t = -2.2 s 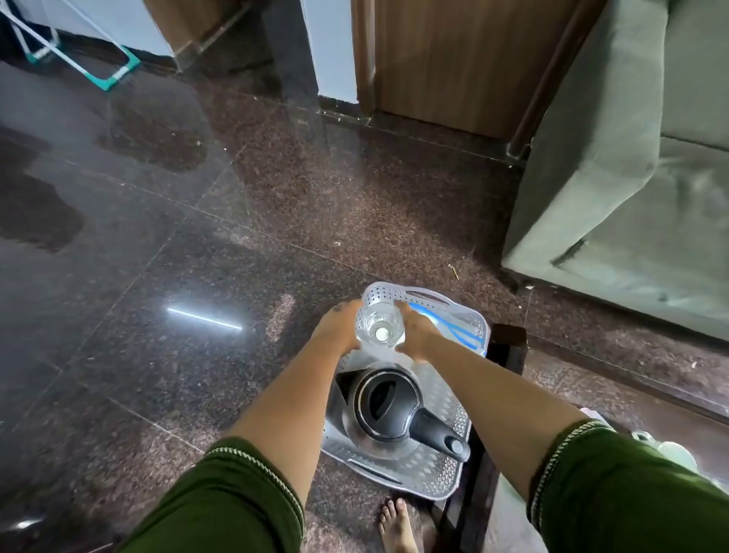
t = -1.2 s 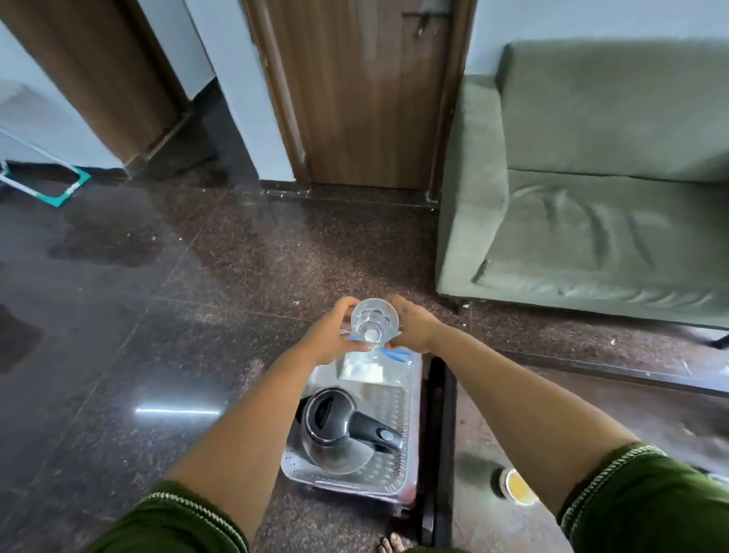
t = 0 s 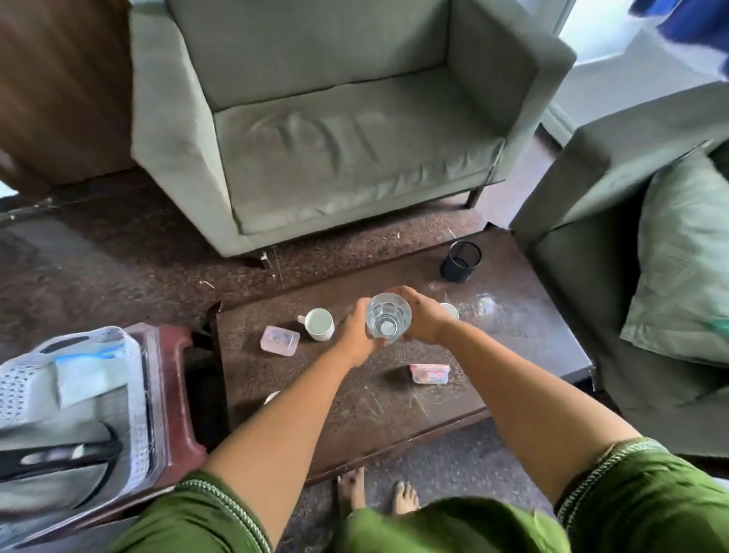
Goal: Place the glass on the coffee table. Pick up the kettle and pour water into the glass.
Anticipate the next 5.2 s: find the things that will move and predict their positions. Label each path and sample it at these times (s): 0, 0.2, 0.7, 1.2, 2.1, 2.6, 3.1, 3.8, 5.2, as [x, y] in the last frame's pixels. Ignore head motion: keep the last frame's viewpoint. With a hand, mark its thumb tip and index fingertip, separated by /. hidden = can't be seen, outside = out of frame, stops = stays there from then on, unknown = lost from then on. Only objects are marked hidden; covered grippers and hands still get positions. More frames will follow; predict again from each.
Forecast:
steel kettle with black handle: [48, 468] [48, 468] [48, 468] [48, 468] [48, 468] [48, 468] [56, 456] [35, 449] [453, 366]
left hand: [390, 341]/[375, 307] [389, 347]/[377, 315] [384, 343]/[374, 317] [386, 343]/[369, 312] [249, 356]/[209, 332] outside outside outside [377, 375]/[358, 346]
right hand: [393, 343]/[387, 298] [398, 343]/[395, 308] [391, 338]/[391, 312] [401, 337]/[398, 299] [267, 348]/[281, 294] [16, 459]/[50, 393] [30, 483]/[38, 451] outside [476, 328]/[484, 367]

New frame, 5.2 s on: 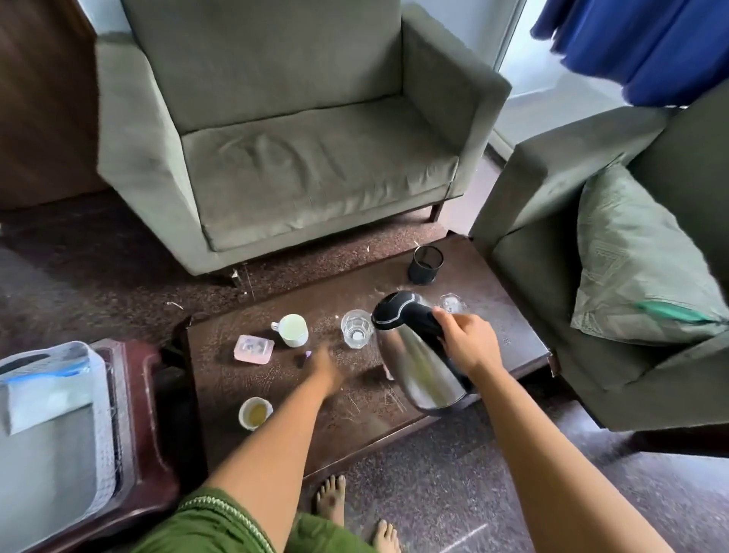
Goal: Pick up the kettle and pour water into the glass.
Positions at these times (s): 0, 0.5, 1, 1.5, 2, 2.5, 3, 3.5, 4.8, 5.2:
steel kettle with black handle: [421, 353] [412, 339] [417, 337] [409, 335] [411, 333] [414, 334] [409, 331] stops
left hand: [351, 367]/[332, 342] [350, 339]/[344, 330] [348, 336]/[348, 324] [344, 334]/[343, 320] [344, 337]/[341, 320] [344, 337]/[341, 319] [341, 337]/[340, 319] [343, 335]/[341, 318] [366, 340]/[351, 317] [363, 341]/[350, 317]
right hand: [436, 306]/[446, 343] [408, 293]/[428, 315] [411, 292]/[427, 312] [397, 291]/[419, 306] [390, 289]/[416, 305] [392, 288]/[412, 307] [386, 285]/[409, 302] [393, 288]/[417, 305] [391, 287]/[416, 302] [387, 288]/[412, 299]

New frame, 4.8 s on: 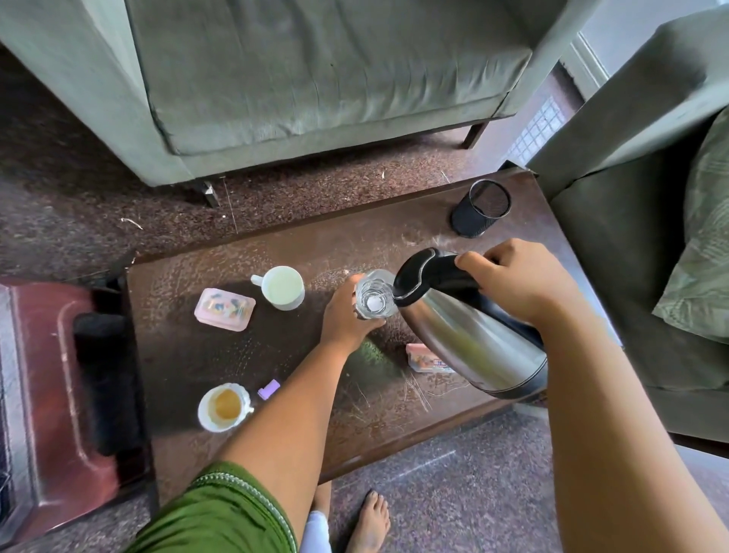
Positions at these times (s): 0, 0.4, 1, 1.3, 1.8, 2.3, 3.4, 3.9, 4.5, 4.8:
right hand: [462, 255]/[494, 281] [459, 257]/[499, 281] [460, 257]/[499, 282] [459, 258]/[497, 282] [458, 257]/[496, 281] [446, 260]/[489, 285] [453, 252]/[493, 278] stops

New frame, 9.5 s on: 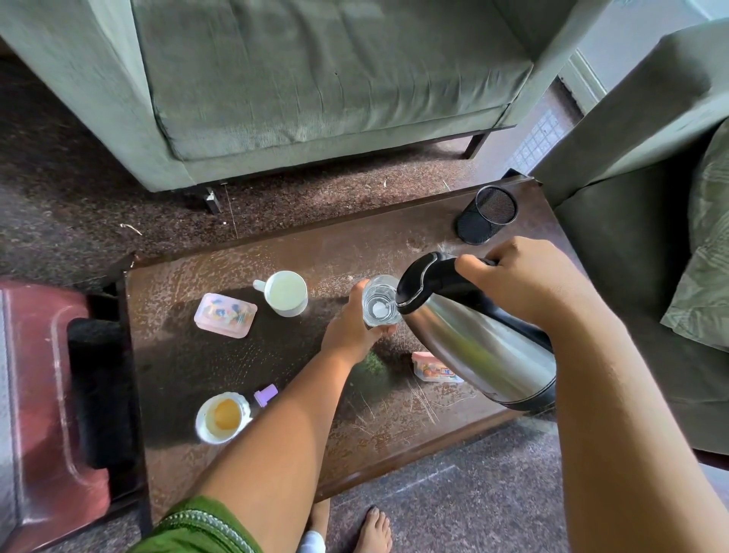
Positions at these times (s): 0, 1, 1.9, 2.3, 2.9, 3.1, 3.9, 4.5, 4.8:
steel kettle with black handle: [477, 334] [475, 339] [475, 337] [481, 336] [476, 337] [472, 336] [475, 337] [494, 355] [504, 362]
left hand: [395, 327]/[372, 282] [389, 327]/[369, 282] [390, 328]/[370, 282] [389, 329]/[372, 282] [388, 328]/[371, 285] [388, 329]/[370, 285] [387, 327]/[369, 284] [397, 333]/[355, 285] [397, 333]/[350, 287]
right hand: [459, 261]/[505, 282] [455, 264]/[497, 289] [457, 261]/[501, 286] [463, 259]/[508, 284] [453, 254]/[495, 285] [450, 253]/[489, 284] [454, 256]/[493, 286] [500, 273]/[531, 318] [533, 284]/[554, 338]

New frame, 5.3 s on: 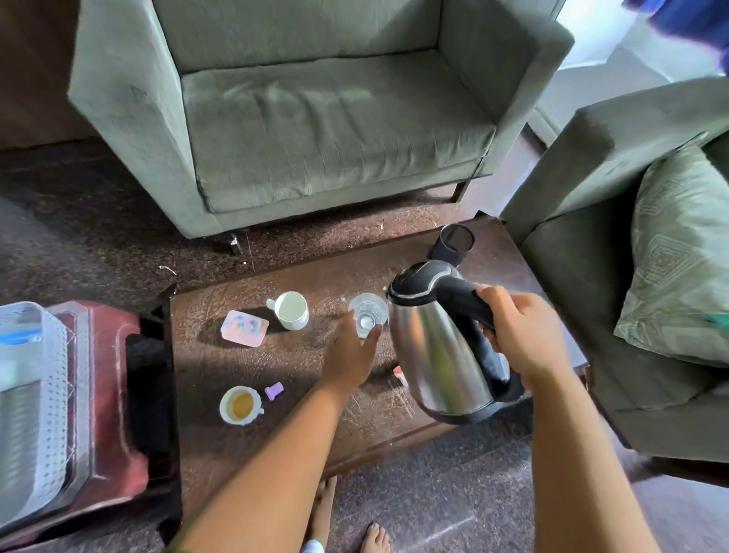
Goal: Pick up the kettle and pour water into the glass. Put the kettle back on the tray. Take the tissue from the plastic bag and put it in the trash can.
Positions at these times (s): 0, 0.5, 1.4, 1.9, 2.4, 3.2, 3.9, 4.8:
steel kettle with black handle: [447, 344] [363, 358] outside outside outside outside stops
plastic zip bag with blue seal and tissue: [19, 357] [19, 357] [19, 357] [19, 357] [19, 357] [19, 357] outside outside
left hand: [381, 324]/[357, 308] [286, 334]/[307, 335] outside outside outside outside outside outside
right hand: [484, 284]/[493, 329] [446, 317]/[451, 396] outside outside outside outside outside outside

